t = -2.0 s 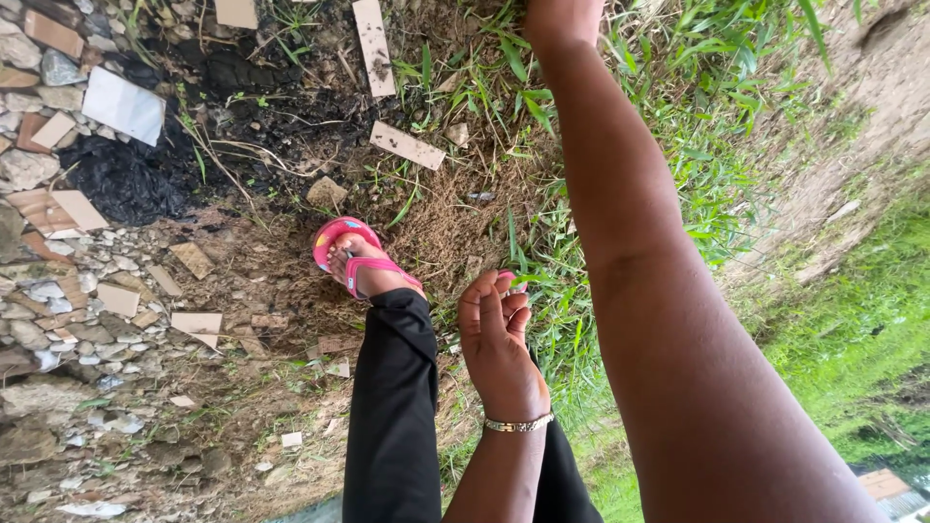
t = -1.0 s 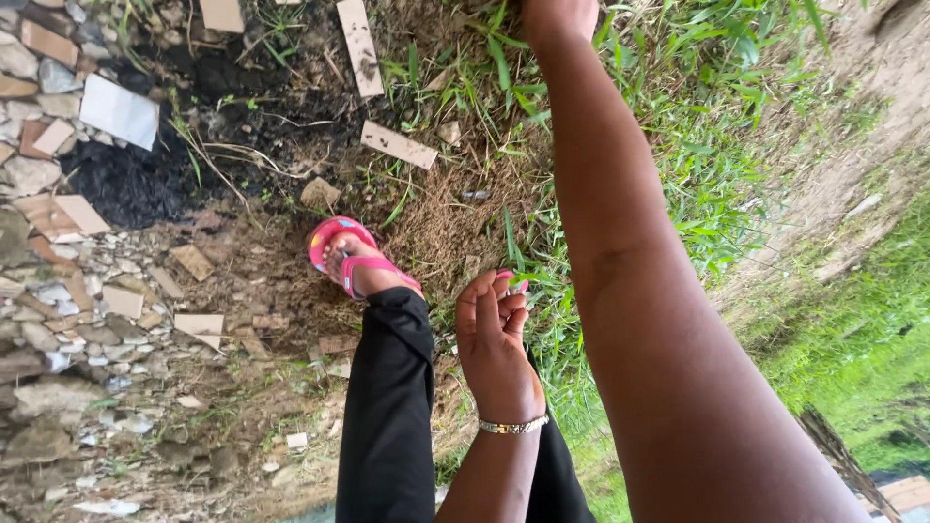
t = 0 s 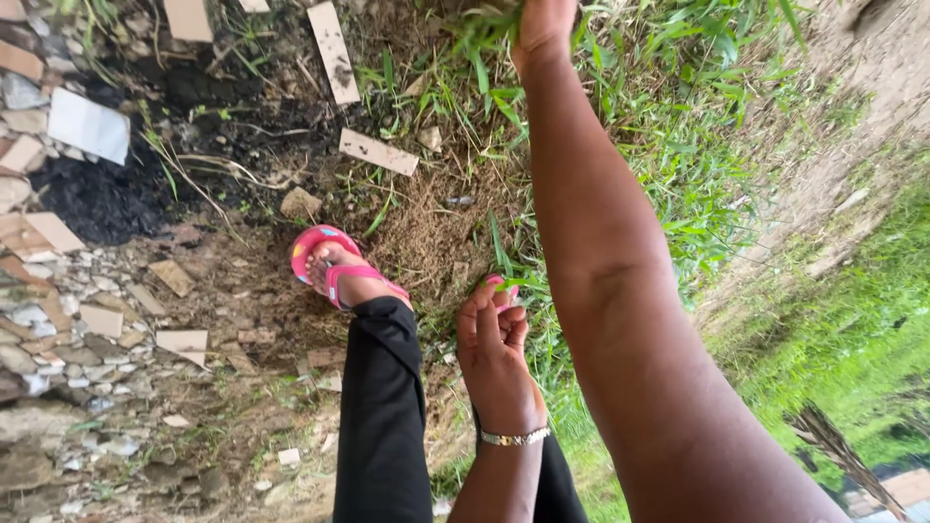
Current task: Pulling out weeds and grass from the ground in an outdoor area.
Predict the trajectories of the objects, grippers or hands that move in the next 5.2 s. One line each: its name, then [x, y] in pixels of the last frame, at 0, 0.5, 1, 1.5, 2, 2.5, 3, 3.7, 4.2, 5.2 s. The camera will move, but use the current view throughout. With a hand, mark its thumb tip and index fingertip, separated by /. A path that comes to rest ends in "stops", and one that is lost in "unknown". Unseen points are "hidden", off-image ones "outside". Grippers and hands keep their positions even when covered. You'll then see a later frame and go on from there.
bundle of grass and weeds with roots: [491, 20] [516, 137] [408, 168] [408, 168] [408, 168] [402, 149] [431, 136] stops
left hand: [483, 299]/[494, 281] [463, 321]/[470, 303] [456, 340]/[462, 315] [470, 328]/[473, 306] [471, 326]/[477, 305] [472, 322]/[478, 300] [468, 330]/[476, 307] [478, 335]/[481, 314] [469, 331]/[468, 310] [445, 338]/[442, 314]
right hand: outside [515, 120]/[514, 123] [461, 42]/[473, 20] [451, 157]/[455, 134] [457, 67]/[464, 60] [427, 163]/[430, 152] [483, 95]/[486, 78] [546, 88]/[543, 56] [566, 195]/[573, 173] [422, 183]/[367, 149]

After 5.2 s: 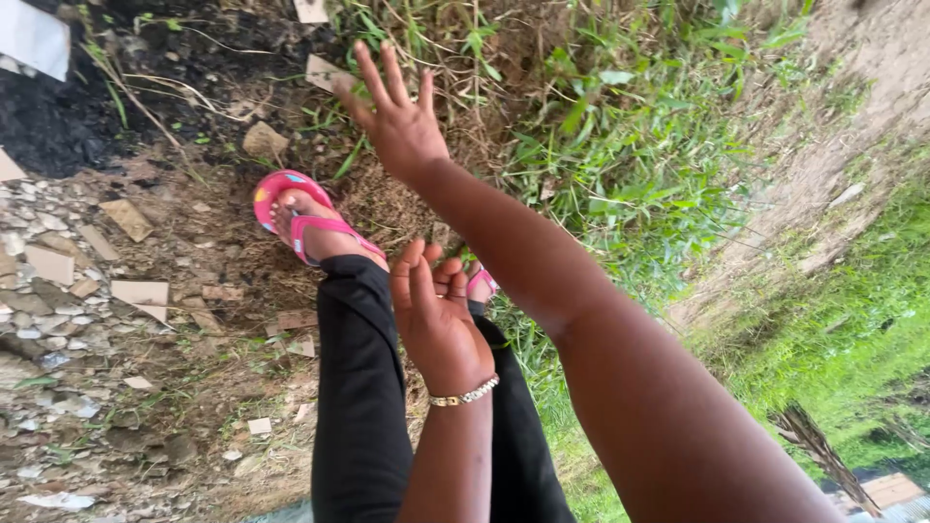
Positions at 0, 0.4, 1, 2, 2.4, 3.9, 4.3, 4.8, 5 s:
bundle of grass and weeds with roots: [421, 36] [387, 26] [430, 25] [586, 209] [563, 135] [635, 193] [635, 193] [684, 279] [737, 358]
left hand: [417, 264]/[414, 243] [394, 251]/[398, 230] [387, 248]/[393, 227] [456, 279]/[457, 262] [481, 286]/[480, 270] [517, 285]/[512, 269] [531, 278]/[526, 264] [521, 274]/[517, 258] [514, 317]/[509, 301]
right hand: [402, 119]/[343, 78] [431, 37]/[417, 36] [444, 50]/[447, 59] [582, 232]/[586, 208] [548, 148]/[562, 127] unknown

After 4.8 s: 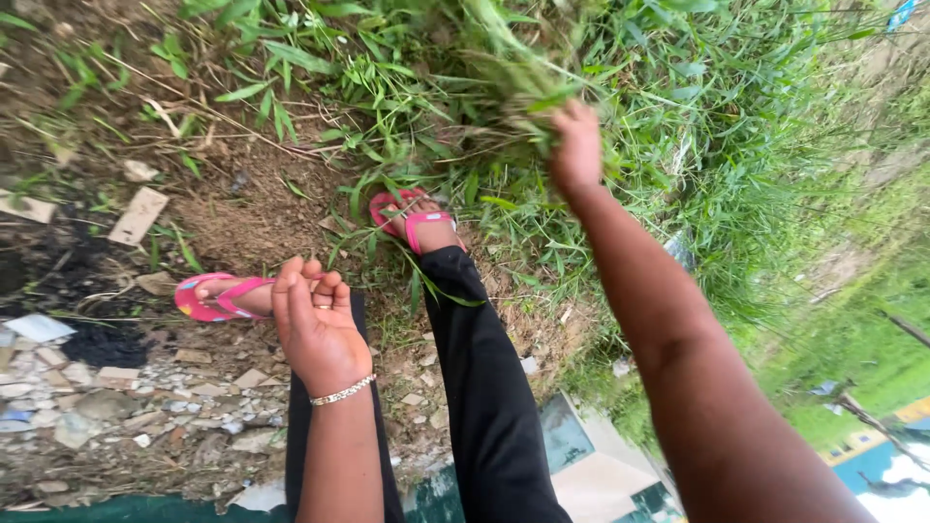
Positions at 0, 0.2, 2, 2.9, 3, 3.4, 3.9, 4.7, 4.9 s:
bundle of grass and weeds with roots: [530, 94] [694, 144] hidden [666, 314] stops
clump of long green grass: hidden hidden hidden hidden hidden hidden [601, 188] [491, 162] [581, 181]
left hand: [293, 282]/[294, 263] [284, 342]/[286, 323] outside [612, 394]/[604, 376] [617, 391]/[609, 374] [624, 401]/[616, 383] [603, 393]/[593, 375] [598, 396]/[585, 378] [635, 395]/[618, 374]
right hand: [543, 137]/[537, 118] [667, 179]/[677, 159] unknown

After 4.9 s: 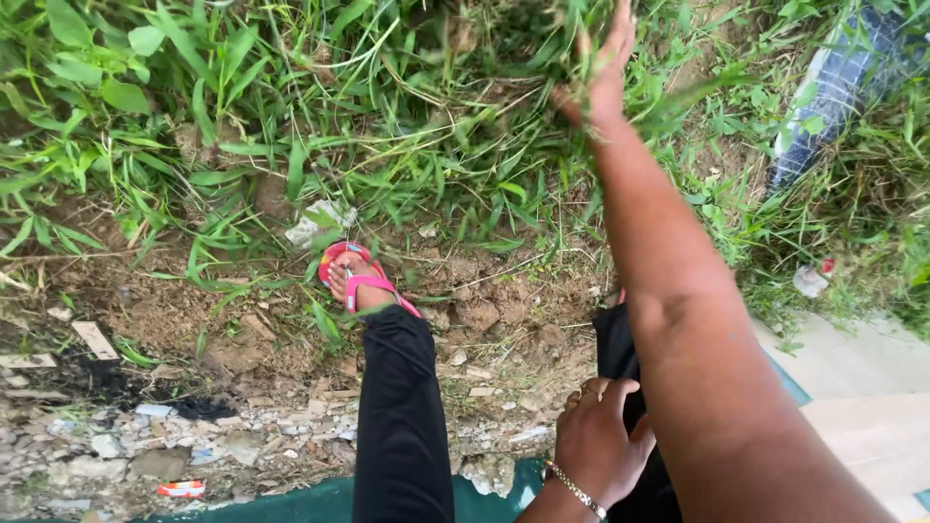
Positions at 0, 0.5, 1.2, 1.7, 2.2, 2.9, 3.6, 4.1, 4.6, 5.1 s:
clump of long green grass: [559, 80] [519, 47] [750, 197] outside [926, 104] [926, 104] hidden hidden hidden hidden
left hand: [655, 425]/[630, 387] [623, 397]/[603, 366] [642, 343]/[626, 319] [687, 447]/[664, 420] outside/[877, 514] outside outside outside outside outside
right hand: [580, 22]/[611, 1] [536, 79]/[525, 58] [849, 229]/[847, 215] outside outside [923, 354]/[928, 324] [814, 400]/[807, 397] [847, 435]/[840, 422] [773, 491]/[759, 456] [592, 493]/[587, 478]

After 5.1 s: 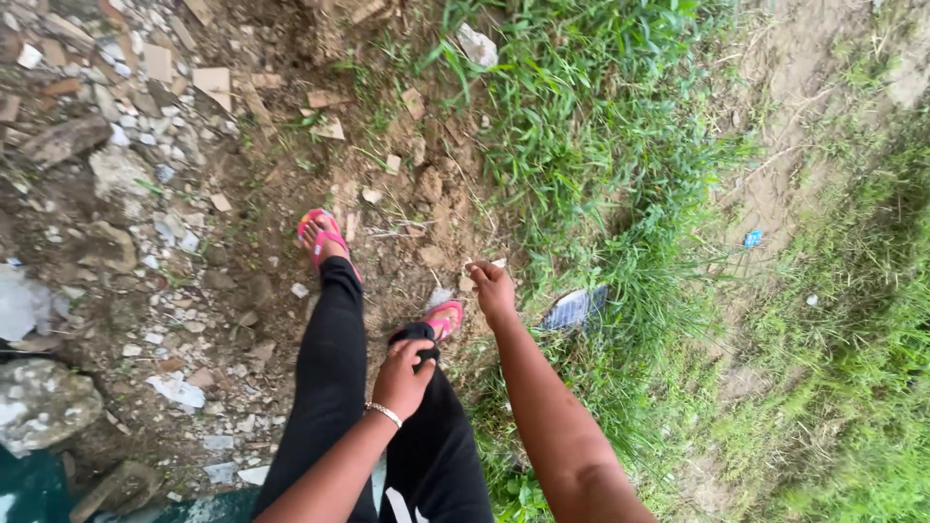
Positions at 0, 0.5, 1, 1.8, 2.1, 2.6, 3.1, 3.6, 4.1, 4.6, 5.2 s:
small handful of thin grass blades: hidden hidden hidden hidden hidden hidden [458, 54] [430, 97] [447, 49] [444, 57] [442, 58]
left hand: [433, 364]/[430, 347] [399, 257]/[394, 247] [419, 208]/[413, 202] [406, 175]/[401, 171] [393, 172]/[391, 169] [399, 179]/[397, 175] [417, 180]/[414, 176] [427, 191]/[426, 187] [423, 188]/[423, 185] [425, 190]/[427, 186] [432, 191]/[436, 190]
right hand: [471, 267]/[465, 267] [380, 181]/[383, 175] [412, 155]/[411, 150] [405, 91]/[399, 62] [385, 121]/[371, 106] [395, 79]/[388, 76] [460, 50]/[464, 51] [425, 97]/[430, 98] [452, 53]/[455, 59] [448, 65]/[453, 68] [442, 50]/[444, 60]

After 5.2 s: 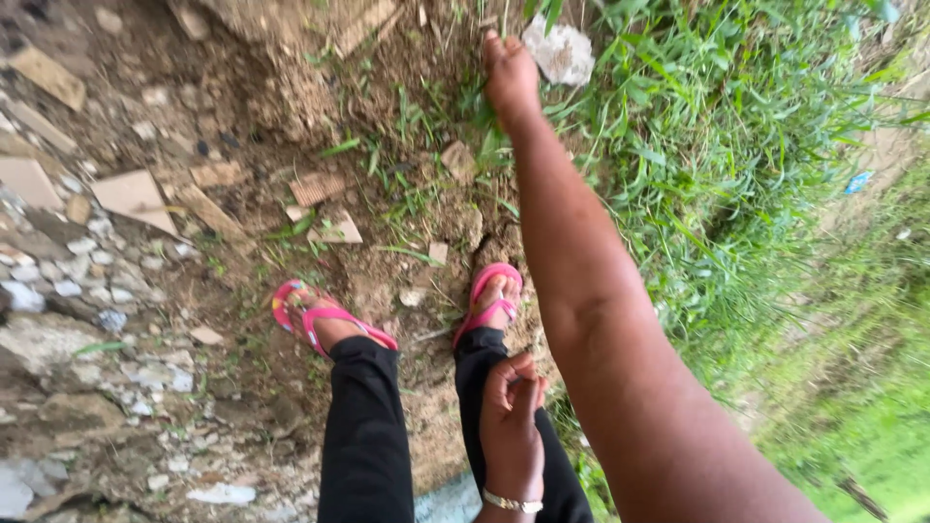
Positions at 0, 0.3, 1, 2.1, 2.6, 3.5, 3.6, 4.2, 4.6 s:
small handful of thin grass blades: [491, 51] [504, 54] [493, 17] [514, 143] [644, 300] [595, 159] [648, 170] [715, 413] outside
left hand: [530, 374]/[532, 360] [521, 366]/[528, 358] [500, 371]/[502, 356] [514, 373]/[516, 363] [522, 375]/[523, 367] [473, 365]/[473, 353] [458, 360]/[460, 349] outside outside
right hand: [492, 40]/[492, 51] [496, 60]/[494, 84] [483, 37]/[497, 46] [501, 154]/[536, 144] [635, 312]/[645, 310] [601, 169]/[601, 159] [641, 193]/[645, 178] [707, 430]/[715, 415] outside

